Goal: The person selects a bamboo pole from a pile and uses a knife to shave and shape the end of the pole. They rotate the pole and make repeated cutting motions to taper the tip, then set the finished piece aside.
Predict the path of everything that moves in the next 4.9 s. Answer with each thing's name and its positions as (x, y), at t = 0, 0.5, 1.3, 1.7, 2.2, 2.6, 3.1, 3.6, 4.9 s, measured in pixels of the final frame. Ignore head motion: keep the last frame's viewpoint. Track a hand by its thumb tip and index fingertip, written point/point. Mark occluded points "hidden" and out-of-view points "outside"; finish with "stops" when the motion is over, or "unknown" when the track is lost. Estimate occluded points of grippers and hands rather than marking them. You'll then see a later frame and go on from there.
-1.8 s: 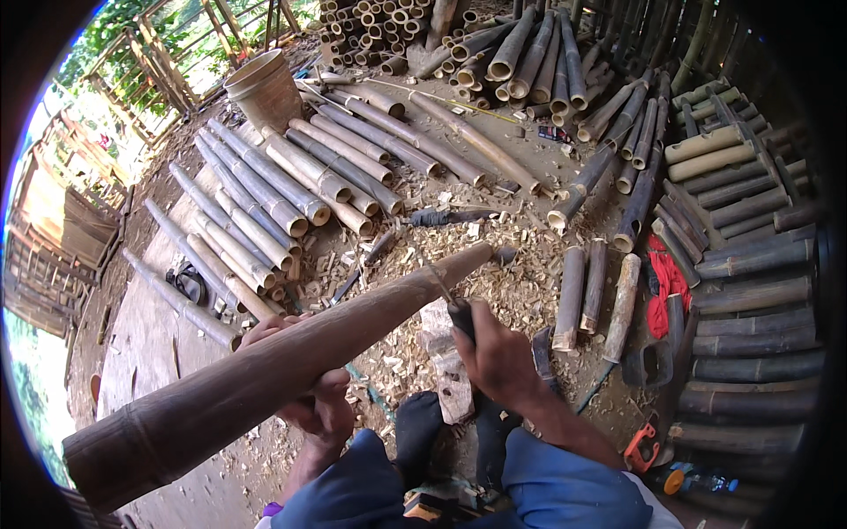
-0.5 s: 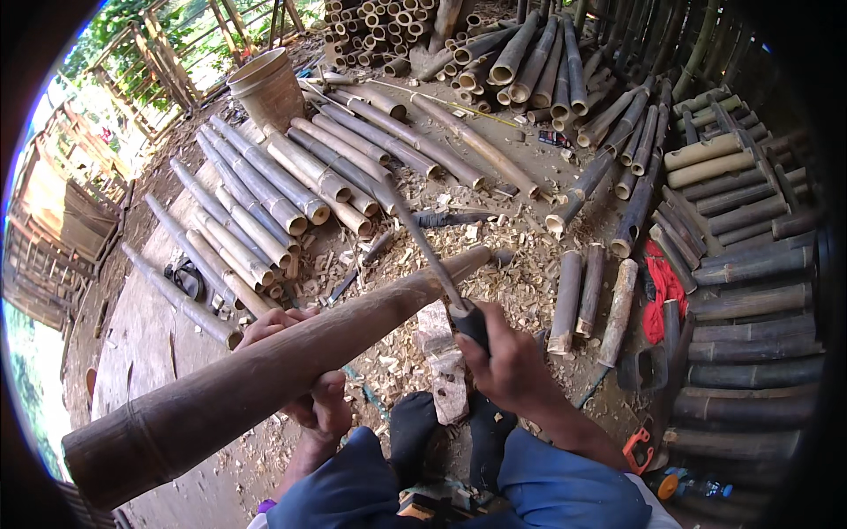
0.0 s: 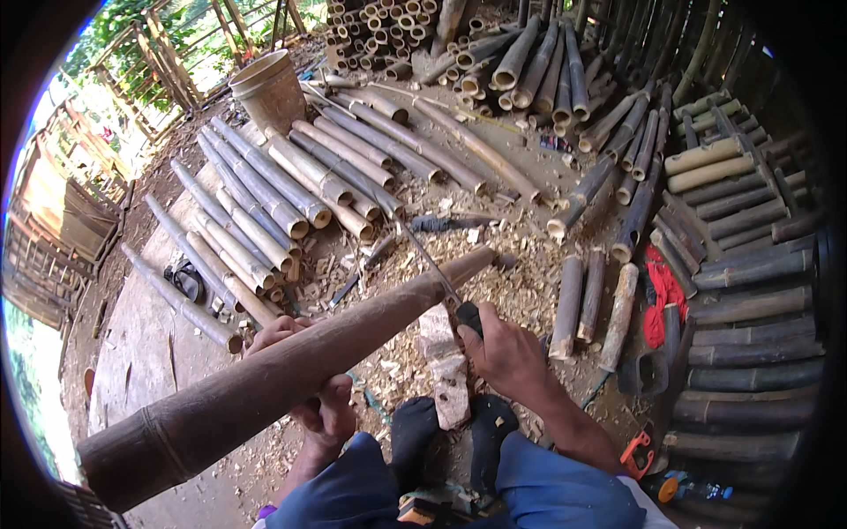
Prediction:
long brown bamboo pole: (318, 354) (325, 345) (263, 259) (393, 352) (402, 389) (407, 389) (396, 387) (361, 367) (355, 288)
narrow black-handled knife: (443, 280) (463, 288) (537, 318) (550, 351) (466, 340) (490, 315) (507, 329) (524, 342) (487, 257)
left hand: (343, 379)/(276, 331) (334, 373)/(274, 326) (207, 217)/(208, 214) (374, 377)/(366, 355) (401, 407)/(391, 393) (402, 406)/(392, 393) (397, 402)/(386, 383) (313, 386)/(331, 383) (332, 299)/(312, 259)
right hand: (460, 332)/(477, 315) (474, 335)/(491, 327) (526, 360)/(527, 360) (550, 357)/(534, 365) (485, 363)/(499, 361) (504, 343)/(516, 346) (493, 363)/(505, 357) (520, 374)/(521, 367) (489, 318)/(505, 315)

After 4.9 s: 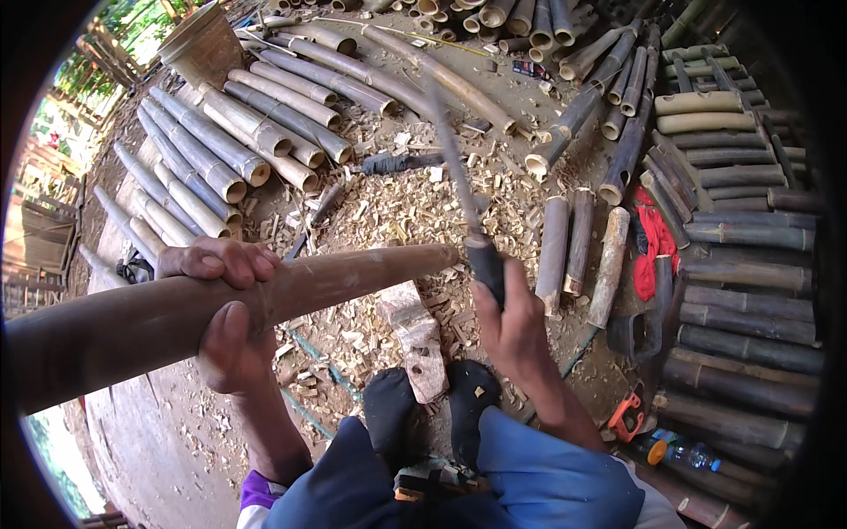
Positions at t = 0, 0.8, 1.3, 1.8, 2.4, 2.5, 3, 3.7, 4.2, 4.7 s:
long brown bamboo pole: (271, 294) (282, 277) (282, 281) (290, 290) (279, 300) (287, 294) (290, 290) (281, 293) (281, 292) (285, 284)
narrow black-handled knife: (466, 205) (456, 229) (459, 218) (488, 235) (462, 228) (498, 233) (486, 270) (473, 241) (471, 234) (479, 279)
left hand: (240, 319)/(208, 262) (266, 281)/(233, 224) (259, 294)/(232, 234) (237, 337)/(211, 270) (227, 349)/(201, 282) (231, 345)/(204, 278) (239, 340)/(212, 273) (223, 349)/(199, 280) (220, 328)/(197, 267) (226, 318)/(205, 259)
right hand: (470, 285)/(489, 278) (477, 280)/(494, 269) (479, 288)/(498, 280) (495, 296)/(503, 291) (473, 294)/(487, 285) (476, 295)/(490, 284) (482, 303)/(495, 294) (480, 295)/(495, 290) (470, 301)/(485, 290) (475, 297)/(487, 290)

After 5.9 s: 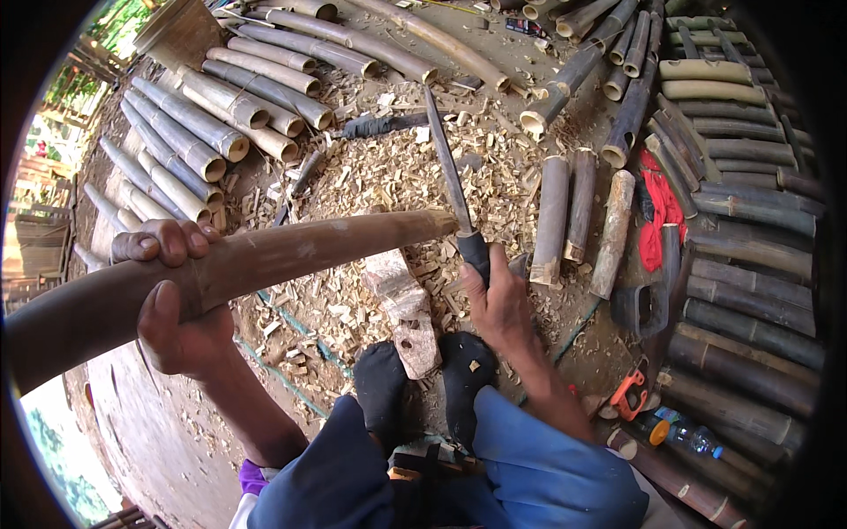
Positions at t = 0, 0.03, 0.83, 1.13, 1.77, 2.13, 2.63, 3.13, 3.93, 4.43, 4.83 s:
long brown bamboo pole: (232, 267) (233, 266) (232, 264) (235, 278) (259, 268) (244, 305) (236, 390) (238, 383) (212, 399) stops
narrow black-handled knife: (457, 198) (458, 198) (475, 225) (444, 213) (508, 227) (594, 292) (586, 299) stops
notched wooden block: (404, 302) (404, 302) (404, 302) (404, 302) (404, 302) (404, 302) (386, 279) (415, 208) (426, 210) stops
short gray bamboo tube: (551, 220) (551, 220) (551, 220) (551, 220) (551, 220) (551, 220) (551, 220) (551, 220) (555, 218) (436, 280) (443, 259)
left hand: (161, 302)/(145, 244) (163, 301)/(147, 242) (170, 300)/(152, 241) (174, 343)/(149, 273) (249, 287)/(242, 222) (193, 325)/(202, 308) (208, 387)/(222, 394) (213, 383)/(213, 397) (362, 249)/(356, 226) (460, 293)/(451, 267) (426, 265)/(408, 222)
right hand: (465, 266)/(480, 260) (463, 266)/(479, 261) (472, 266)/(487, 264) (459, 267)/(476, 264) (506, 278)/(519, 271) (572, 327)/(602, 315) (404, 353)/(426, 284) (493, 214)/(471, 180) (549, 276)/(551, 274) (477, 345)/(455, 325) (443, 308)/(460, 267)

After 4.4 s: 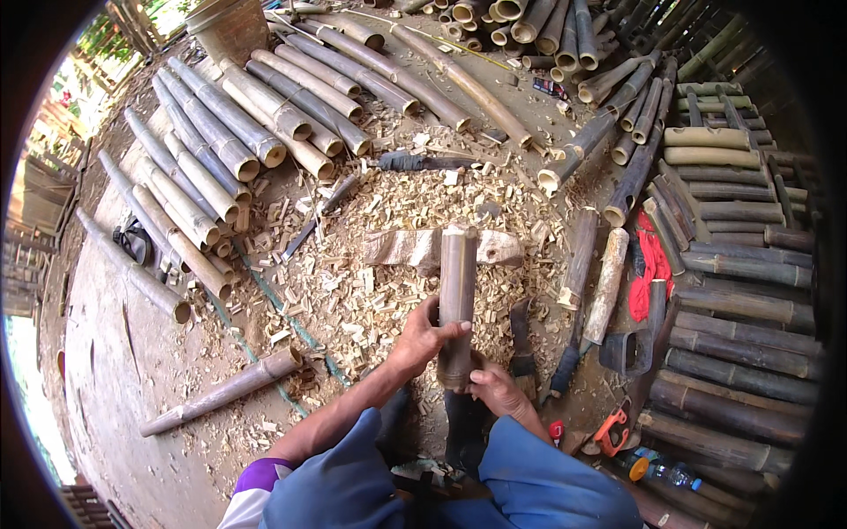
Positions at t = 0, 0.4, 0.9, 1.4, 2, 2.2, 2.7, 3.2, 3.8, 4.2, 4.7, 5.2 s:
long brown bamboo pole: (225, 393) (225, 393) (225, 393) (225, 393) (225, 393) (225, 393) (225, 393) (225, 393) (222, 400) (224, 391) (261, 339) (310, 268)
notched wooden block: (434, 247) (434, 247) (432, 262) (436, 268) stops
broad machete with dark wrapped handle: (425, 163) (425, 163) (425, 163) (425, 163) (412, 169) (509, 233) (563, 266) (555, 267) (674, 376) (659, 368) (665, 330) (663, 330)
short thin dark bamboo piece: (580, 257) (580, 257) (580, 257) (580, 257) (580, 257) (580, 257) (580, 257) (551, 241) (576, 252) stops
left hand: (467, 324)/(457, 301) (434, 297)/(422, 256) (394, 273)/(406, 237) (386, 175)/(391, 139) (386, 186)/(379, 170) (463, 264)/(460, 247) (398, 352)/(395, 343) (364, 391)/(363, 382) (234, 402)/(219, 391) (208, 413)/(191, 393) (248, 367)/(231, 340) (311, 268)/(308, 247)
right hand: (477, 372)/(455, 355) (447, 338)/(463, 303) (436, 343)/(460, 326) (434, 348)/(459, 332) (469, 315)/(490, 295) (524, 284)/(521, 270) (550, 290)/(567, 299) (542, 292)/(558, 298) (674, 404)/(680, 390) (669, 382)/(670, 373) (644, 358)/(643, 355) (644, 354)/(643, 357)

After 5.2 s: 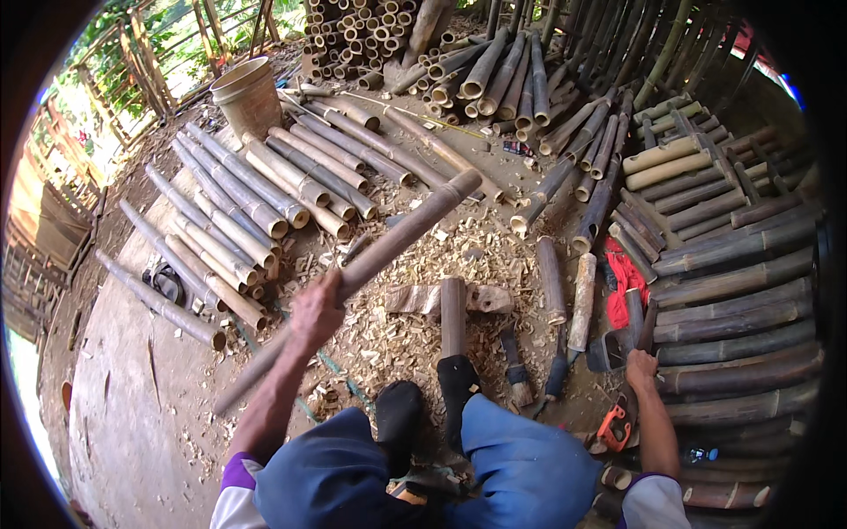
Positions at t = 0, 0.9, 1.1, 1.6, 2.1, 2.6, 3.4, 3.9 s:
long brown bamboo pole: (347, 282) (319, 228) (323, 238) (340, 237) (331, 247) (352, 243) (360, 279) (347, 258)
broad machete with dark wrapped handle: (646, 333) (652, 331) (647, 327) (654, 322) (460, 334) stops
left hand: (338, 298)/(336, 282) (330, 242)/(330, 243) (343, 242)/(339, 246) (349, 218)/(336, 220) (356, 257)/(338, 254) (355, 252)/(357, 248) (364, 253)/(370, 258) (358, 257)/(366, 253)
right hand: (632, 358)/(632, 362) (644, 362)/(644, 361) (640, 356)/(639, 356) (654, 360)/(660, 348) (453, 359)/(454, 358) (446, 366)/(449, 366) (444, 361)/(447, 368) (453, 356)/(444, 362)

